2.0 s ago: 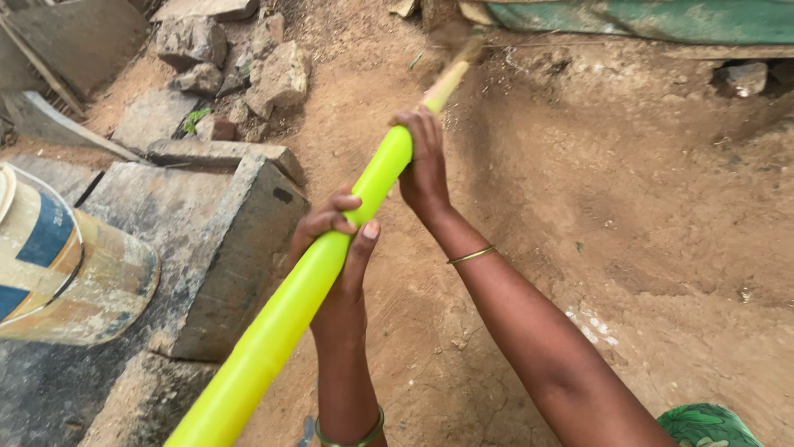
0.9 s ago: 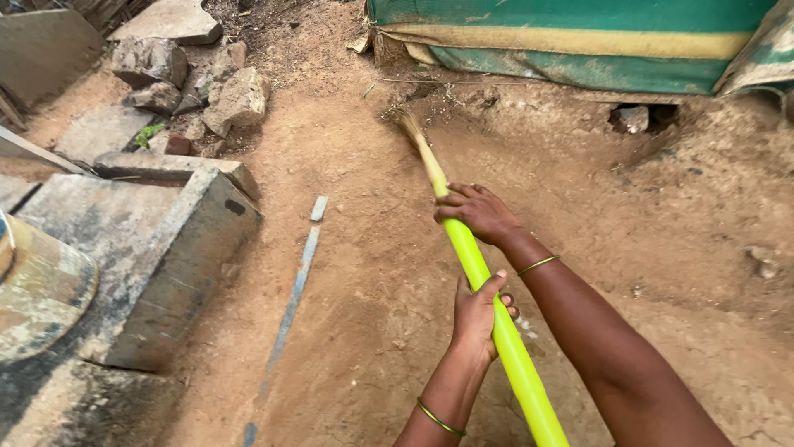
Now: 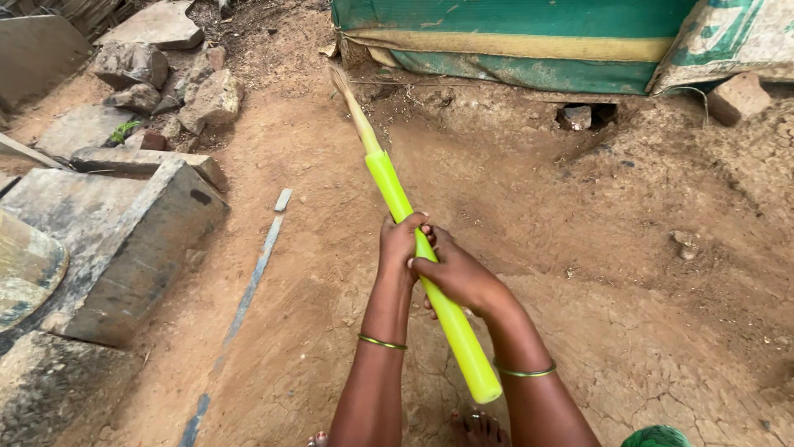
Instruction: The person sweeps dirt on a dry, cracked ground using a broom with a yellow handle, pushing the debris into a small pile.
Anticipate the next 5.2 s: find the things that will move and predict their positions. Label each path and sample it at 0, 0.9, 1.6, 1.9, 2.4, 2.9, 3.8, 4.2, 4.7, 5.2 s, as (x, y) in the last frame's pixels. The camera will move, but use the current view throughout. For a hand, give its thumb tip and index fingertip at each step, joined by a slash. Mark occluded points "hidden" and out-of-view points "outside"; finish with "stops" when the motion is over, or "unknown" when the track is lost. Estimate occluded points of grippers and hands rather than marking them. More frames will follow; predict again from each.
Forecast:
grass broom with yellow-green handle: (402, 211) (419, 202) (402, 192) (394, 187) (375, 209) (389, 202) (409, 196) (376, 195) (382, 188) (407, 192)
left hand: (425, 215)/(415, 212) (436, 210)/(431, 204) (412, 190)/(408, 188) (407, 189)/(400, 185) (383, 194)/(381, 188) (398, 200)/(394, 196) (422, 194)/(406, 170) (389, 195)/(379, 180) (396, 198)/(383, 193) (422, 202)/(403, 187)
right hand: (414, 265)/(425, 228) (416, 270)/(434, 214) (412, 253)/(418, 211) (408, 248)/(410, 206) (356, 285)/(383, 224) (397, 262)/(403, 217) (394, 277)/(423, 225) (369, 287)/(392, 227) (398, 250)/(404, 219) (414, 254)/(425, 223)

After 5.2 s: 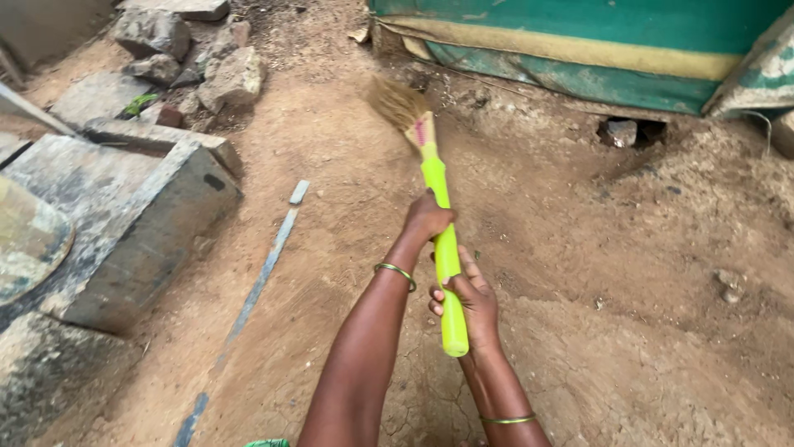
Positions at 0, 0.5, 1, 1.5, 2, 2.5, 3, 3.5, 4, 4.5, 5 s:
grass broom with yellow-green handle: (440, 205) (440, 206) (424, 205) (430, 221) (425, 219) (429, 223) (414, 216) (419, 221) (404, 215) (398, 235) (448, 214)
left hand: (453, 215)/(432, 195) (455, 210)/(441, 191) (436, 201)/(433, 193) (439, 219)/(440, 223) (433, 213)/(434, 214) (435, 216)/(437, 217) (421, 208)/(419, 199) (422, 211)/(425, 210) (408, 211)/(406, 202) (406, 204)/(409, 210) (457, 215)/(453, 209)
right hand: (448, 278)/(459, 243) (433, 302)/(457, 246) (408, 329)/(441, 251) (403, 318)/(433, 254) (398, 322)/(435, 253) (392, 316)/(430, 251) (384, 334)/(422, 254) (380, 318)/(421, 248) (378, 327)/(406, 255) (393, 339)/(411, 264) (434, 300)/(459, 243)

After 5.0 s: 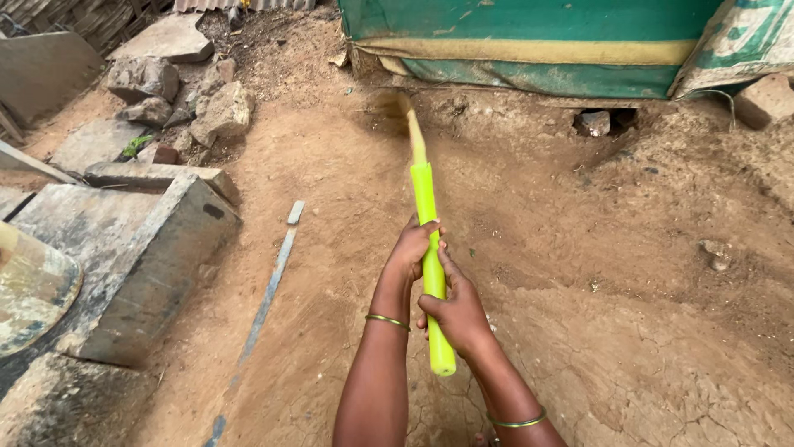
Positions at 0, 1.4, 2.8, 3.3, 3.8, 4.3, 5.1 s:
grass broom with yellow-green handle: (428, 221) (388, 232) (380, 240) (368, 233) (408, 237) (414, 230) (396, 236)
left hand: (438, 221)/(434, 216) (399, 223)/(403, 228) (385, 228)/(389, 231) (372, 224)/(375, 223) (417, 228)/(416, 233) (422, 221)/(424, 221) (410, 236)/(392, 220)
right hand: (422, 302)/(440, 246) (392, 319)/(381, 281) (355, 347)/(349, 314) (360, 341)/(351, 302) (407, 313)/(403, 284) (407, 330)/(397, 299) (424, 301)/(422, 262)

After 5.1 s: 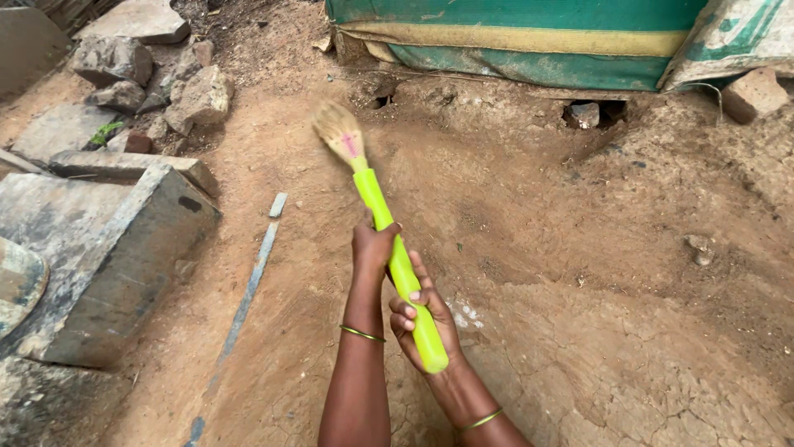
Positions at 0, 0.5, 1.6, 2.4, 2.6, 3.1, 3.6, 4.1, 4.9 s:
grass broom with yellow-green handle: (385, 226) (392, 230) (396, 227) (402, 227) (395, 234) (390, 247) (384, 229) (375, 243) (411, 232)
left hand: (399, 226)/(381, 209) (403, 229)/(388, 212) (406, 229)/(381, 204) (415, 227)/(393, 207) (409, 226)/(391, 210) (402, 234)/(396, 228) (394, 216)/(381, 200) (386, 223)/(374, 218) (420, 213)/(408, 213)
right hand: (412, 294)/(411, 254) (399, 312)/(404, 272) (387, 317)/(391, 274) (399, 309)/(393, 278) (383, 338)/(375, 301) (367, 351)/(358, 312) (363, 343)/(354, 300) (363, 383)/(346, 337) (416, 327)/(401, 291)

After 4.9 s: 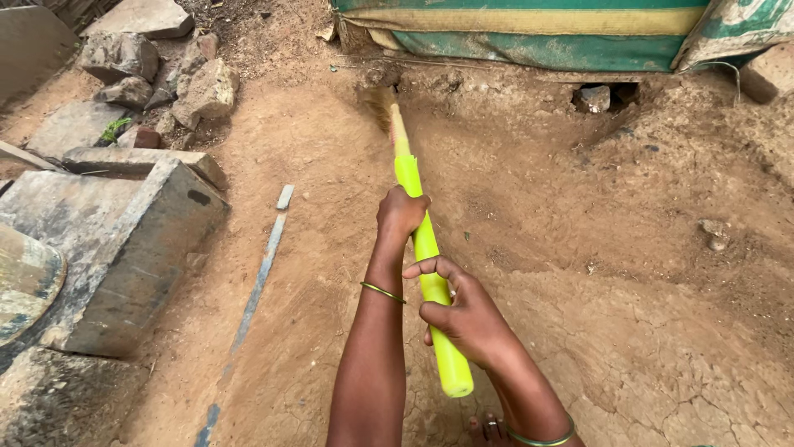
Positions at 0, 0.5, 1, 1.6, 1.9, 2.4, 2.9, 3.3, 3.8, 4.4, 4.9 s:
grass broom with yellow-green handle: (418, 217) (407, 205) (395, 233) (383, 232) (381, 224) (392, 222) (384, 217) (394, 226) (410, 214) (393, 227) (398, 206)
left hand: (426, 199)/(414, 199) (415, 188)/(404, 181) (407, 217)/(403, 207) (393, 217)/(383, 209) (392, 210)/(373, 191) (402, 209)/(391, 203) (394, 202)/(372, 183) (404, 208)/(388, 206) (421, 198)/(408, 197) (405, 206)/(397, 211) (407, 197)/(400, 193)
right hand: (425, 311)/(409, 276) (402, 320)/(388, 281) (359, 337)/(351, 307) (357, 340)/(346, 309) (357, 347)/(344, 313) (368, 327)/(358, 297) (367, 337)/(350, 303) (395, 316)/(380, 280) (406, 313)/(394, 276) (374, 339)/(362, 301) (386, 307)/(375, 277)

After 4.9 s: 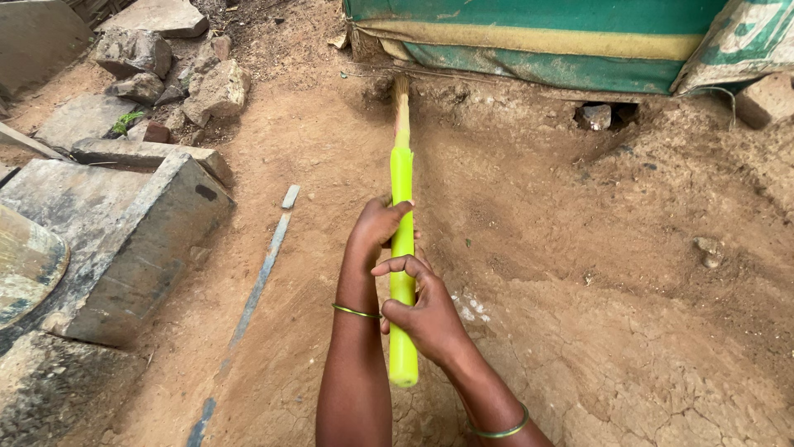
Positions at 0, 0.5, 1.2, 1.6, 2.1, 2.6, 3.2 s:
grass broom with yellow-green handle: (402, 211) (400, 227) (397, 210) (384, 205) (416, 222) (425, 215) (388, 207)
left hand: (410, 203)/(403, 200) (411, 209)/(407, 219) (406, 204)/(404, 198) (392, 200)/(385, 203) (425, 211)/(412, 216) (433, 201)/(431, 203) (384, 185)/(393, 184)
right hand: (386, 307)/(377, 277) (375, 337)/(366, 302) (379, 318)/(366, 287) (378, 322)/(362, 288) (414, 299)/(405, 266) (423, 303)/(415, 268) (388, 291)/(385, 265)

